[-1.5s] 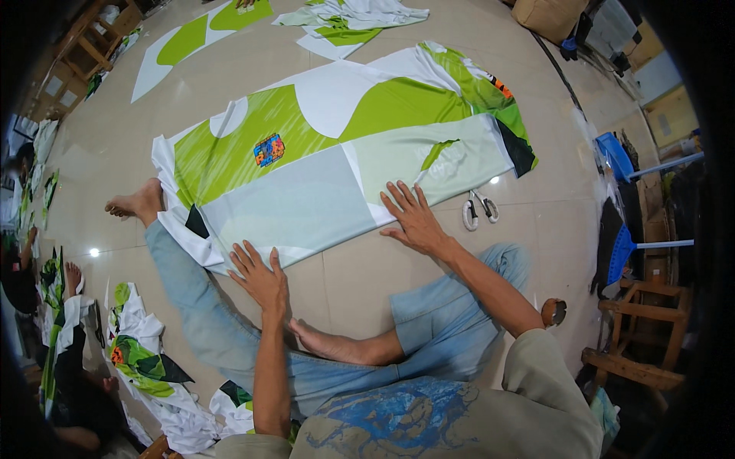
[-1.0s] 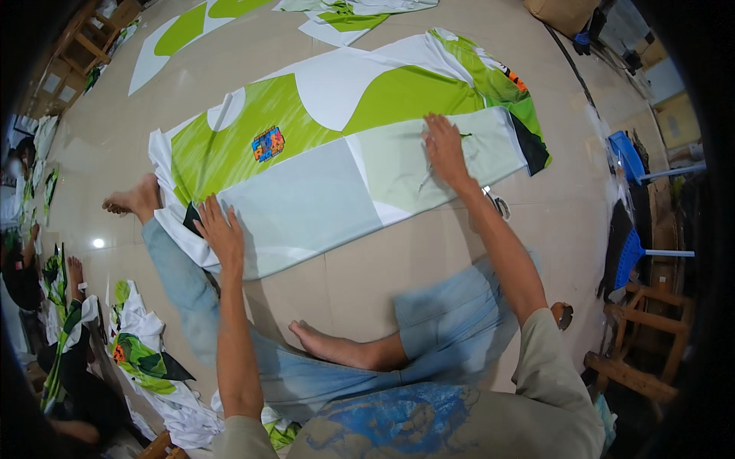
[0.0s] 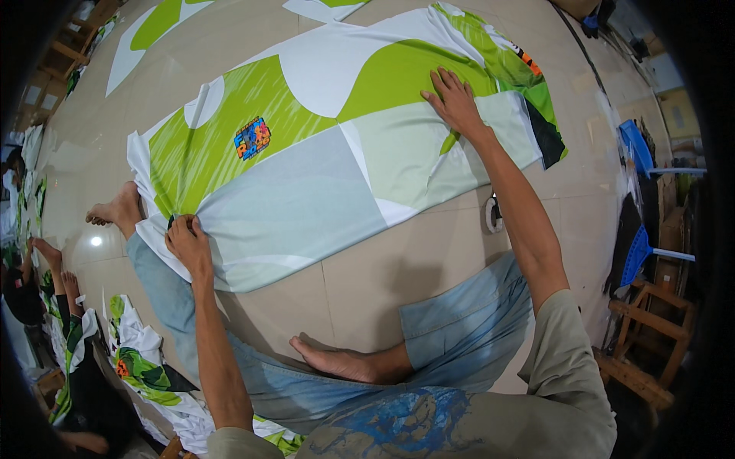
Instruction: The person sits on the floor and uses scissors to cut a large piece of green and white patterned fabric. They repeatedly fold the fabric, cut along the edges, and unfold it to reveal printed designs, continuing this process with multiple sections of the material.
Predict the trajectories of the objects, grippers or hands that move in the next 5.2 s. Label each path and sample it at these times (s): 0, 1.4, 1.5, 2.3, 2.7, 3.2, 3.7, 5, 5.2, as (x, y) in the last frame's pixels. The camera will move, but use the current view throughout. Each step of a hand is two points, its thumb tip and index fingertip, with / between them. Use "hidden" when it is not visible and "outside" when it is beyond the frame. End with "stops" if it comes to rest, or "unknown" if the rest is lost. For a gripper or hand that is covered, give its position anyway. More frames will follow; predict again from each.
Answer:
white-handled scissors: (493, 212) (428, 302) (432, 299) (406, 264) (403, 269) (400, 251) (395, 240) (376, 199) (374, 200)
left hand: (194, 221)/(189, 219) (319, 197)/(280, 183) stops
right hand: (424, 94)/(434, 72) (438, 301)/(421, 278) (440, 296)/(420, 277) (404, 272)/(402, 252) (399, 275)/(400, 254) (395, 257)/(395, 239) (390, 244)/(388, 230) (365, 201)/(365, 196) (362, 201)/(364, 195)

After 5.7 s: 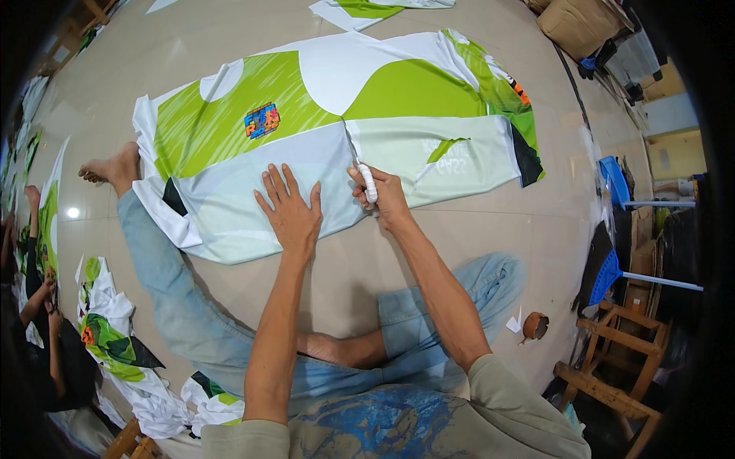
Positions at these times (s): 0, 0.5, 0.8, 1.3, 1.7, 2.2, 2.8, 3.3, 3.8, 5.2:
white-handled scissors: (361, 170) (360, 151) (385, 137) (472, 125) (494, 204) (421, 227) (413, 216) (416, 212) (412, 219) (374, 206)
large green and white fabric with ghost print: (381, 124) (381, 124) (381, 124) (389, 119) (430, 185) (450, 187) stops
left hand: (315, 186)/(283, 166) (316, 185)/(283, 166) (320, 188)/(287, 168) (263, 177)/(230, 161) (287, 229)/(254, 203) (340, 232)/(307, 203) (338, 232)/(307, 204) unknown
right hand: (350, 170)/(351, 169) (354, 154)/(353, 157) (387, 146)/(383, 148) (468, 140)/(477, 121) (486, 226)/(492, 203) (427, 239)/(419, 237) (418, 226)/(411, 224) (417, 223)/(411, 223) (414, 229)/(406, 217) (366, 213)/(363, 211)

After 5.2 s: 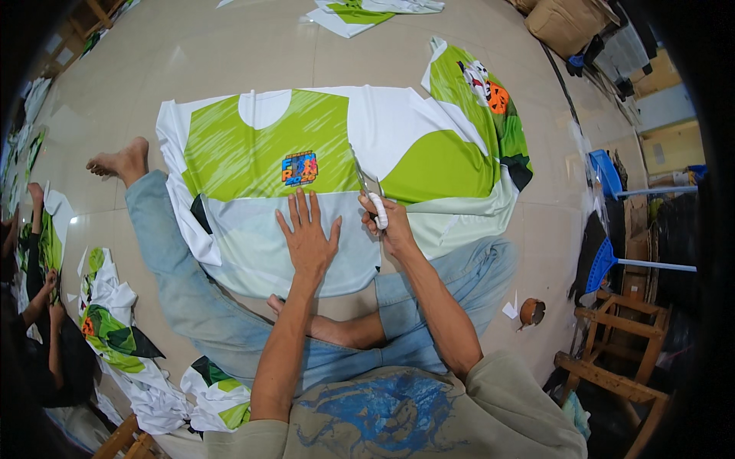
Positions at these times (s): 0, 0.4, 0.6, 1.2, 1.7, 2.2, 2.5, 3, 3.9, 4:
white-handled scissors: (370, 195) (363, 189) (360, 186) (351, 170) (350, 153) (348, 135) (349, 133) (355, 99) (467, 212) (465, 216)
green and white shirt panel with colorful logo: hidden hidden hidden hidden hidden hidden hidden (273, 181) (246, 189) (274, 233)
right hand: (363, 200)/(360, 200) (355, 191)/(354, 189) (351, 185)/(350, 184) (341, 168)/(341, 169) (339, 152)/(339, 154) (339, 136)/(337, 139) (340, 131)/(338, 136) (352, 99)/(350, 104) (461, 211)/(447, 203) (469, 215)/(454, 205)

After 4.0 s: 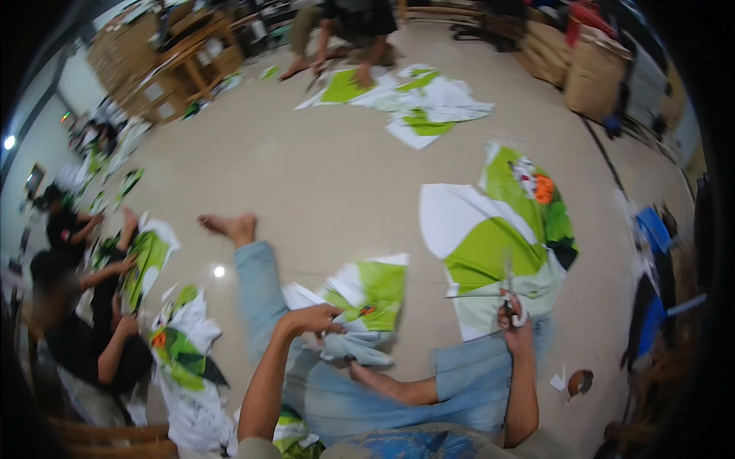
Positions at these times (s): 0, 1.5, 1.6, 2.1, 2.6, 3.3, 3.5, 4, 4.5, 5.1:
white-handled scissors: (510, 298) (536, 284) (541, 285) (569, 307) (562, 313) stops
large green and white fabric with ghost print: (496, 239) (507, 246) (504, 249) (425, 239) (420, 236) (417, 290) (393, 275) (382, 113) (414, 205) (417, 225)
green and white shirt panel with colorful logo: (356, 308) (188, 336) stops
left hand: (342, 328)/(344, 319) (493, 315)/(492, 289) (471, 307)/(467, 279) (310, 288)/(307, 279) (272, 266)/(278, 269) (125, 236)/(122, 227) (218, 203)/(218, 194) (121, 127)/(123, 115) (232, 254)/(238, 243) (285, 290)/(291, 282)
right hand: (516, 299)/(505, 292) (526, 288)/(530, 280) (530, 288)/(539, 282) (565, 312)/(570, 308) (483, 264)/(487, 253) (590, 277)/(578, 263) (568, 231)/(564, 223) (670, 169)/(669, 147) (597, 269)/(594, 248) (574, 280)/(569, 269)

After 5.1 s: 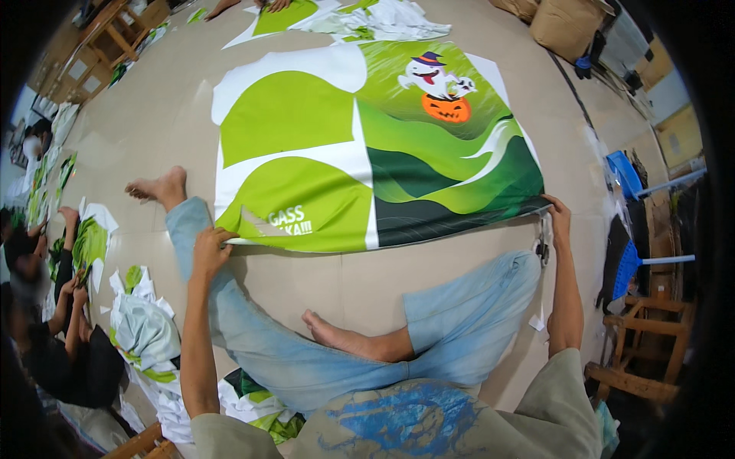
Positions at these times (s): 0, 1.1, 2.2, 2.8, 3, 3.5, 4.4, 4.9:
white-handled scissors: (542, 244) (542, 244) (542, 244) (542, 244) (542, 244) (543, 241) (491, 200) (488, 198)
large green and white fabric with ghost print: (367, 149) (374, 175) (375, 169) (378, 168) (374, 167) (375, 161) (379, 165) (379, 166)
left hand: (229, 247)/(234, 237) (235, 197)/(231, 200) (242, 177)/(236, 181) (243, 181)/(238, 184) (242, 181)/(237, 177) (339, 178)/(327, 156) (288, 177)/(281, 175) (328, 173)/(319, 155)
right hand: (550, 209)/(544, 196) (540, 171)/(544, 172) (529, 160)/(536, 159) (524, 195)/(534, 190) (539, 226)/(546, 222) (540, 253)/(551, 247) (481, 213)/(500, 193) (481, 211)/(498, 191)

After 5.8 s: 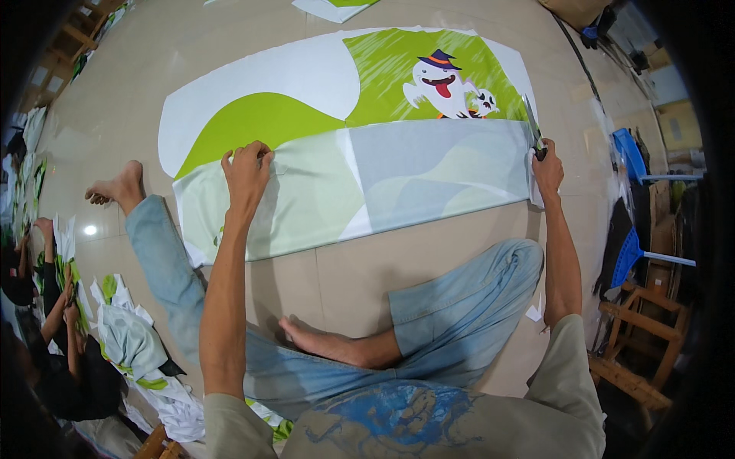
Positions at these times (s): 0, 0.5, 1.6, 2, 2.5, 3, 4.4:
white-handled scissors: (537, 138) (543, 130) (424, 280) (413, 295) (423, 300) (534, 125) (443, 221)
left hand: (271, 156)/(268, 154) (270, 156)/(266, 154) (329, 176)/(305, 150) (328, 177)/(301, 153) (284, 162)/(277, 147) (277, 161)/(273, 159) (326, 173)/(296, 149)
right hand: (537, 154)/(546, 139) (542, 142)/(552, 129) (428, 289)/(414, 274) (423, 302)/(403, 291) (425, 296)/(425, 277) (533, 140)/(543, 127) (434, 240)/(438, 215)

